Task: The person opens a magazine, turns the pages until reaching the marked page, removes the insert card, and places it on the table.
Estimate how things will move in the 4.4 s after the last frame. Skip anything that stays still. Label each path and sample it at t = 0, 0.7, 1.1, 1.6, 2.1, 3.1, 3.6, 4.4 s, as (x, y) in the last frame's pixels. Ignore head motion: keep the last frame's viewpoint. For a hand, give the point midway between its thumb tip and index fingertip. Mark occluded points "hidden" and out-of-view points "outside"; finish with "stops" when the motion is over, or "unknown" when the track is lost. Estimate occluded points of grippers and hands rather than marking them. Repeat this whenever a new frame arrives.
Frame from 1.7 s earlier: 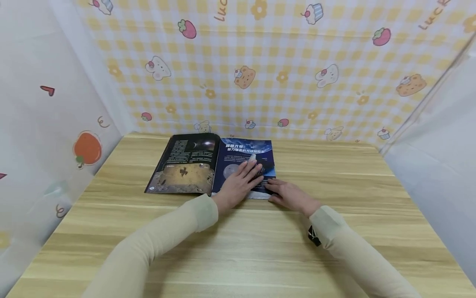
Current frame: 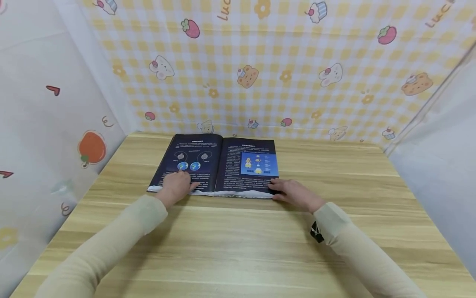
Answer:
left hand: (187, 182) (246, 191) (256, 188) (248, 169) (252, 175) (221, 173) (206, 172) (220, 180)

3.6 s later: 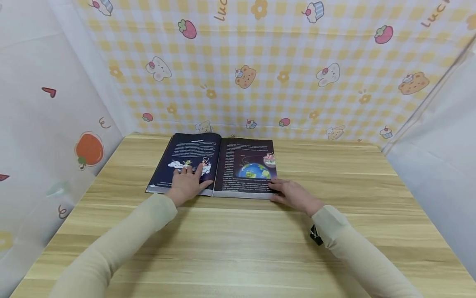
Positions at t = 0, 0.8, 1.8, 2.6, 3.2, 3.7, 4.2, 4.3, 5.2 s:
left hand: (204, 172) (218, 180) (234, 188) (249, 190) (264, 180) (261, 170) (256, 181) (251, 178) (218, 171)
right hand: (268, 193) (268, 192) (271, 194) (271, 190) (274, 185) (267, 191) stops

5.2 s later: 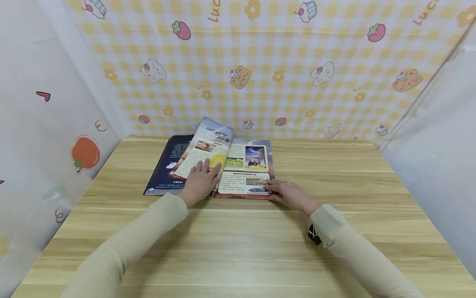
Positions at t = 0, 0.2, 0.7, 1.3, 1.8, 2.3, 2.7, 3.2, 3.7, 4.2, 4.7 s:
left hand: (216, 171) (204, 172) (198, 177) (202, 179) unknown

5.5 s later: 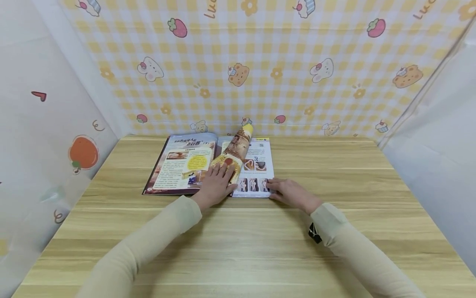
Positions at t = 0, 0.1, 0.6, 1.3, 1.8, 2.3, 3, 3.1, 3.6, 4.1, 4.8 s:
left hand: (234, 176) (231, 175) (201, 173) (175, 180) (182, 180) (209, 186) (213, 186) (213, 186) (213, 186) (216, 185) (254, 190)

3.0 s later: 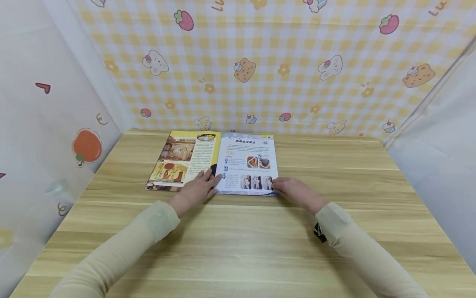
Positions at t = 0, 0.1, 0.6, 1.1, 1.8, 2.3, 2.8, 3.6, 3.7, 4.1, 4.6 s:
left hand: (216, 183) (216, 183) (216, 183) (220, 183) (258, 188) (262, 183) (261, 178) (254, 168) (253, 170) (252, 175) (237, 171)

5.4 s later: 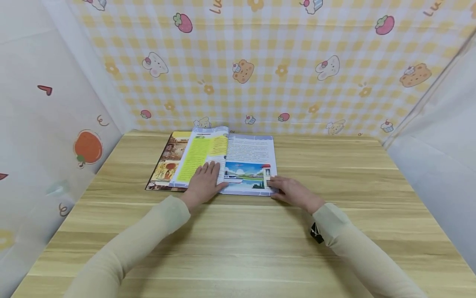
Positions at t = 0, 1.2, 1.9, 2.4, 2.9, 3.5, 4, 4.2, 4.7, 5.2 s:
left hand: (220, 174) (209, 179) (209, 180) (219, 179) (248, 186) (255, 178) (242, 160) (236, 156) (229, 170) (235, 169)
right hand: (267, 190) (267, 190) (272, 190) (272, 187) (272, 184) (272, 176) (265, 186) (265, 190) (266, 190) unknown

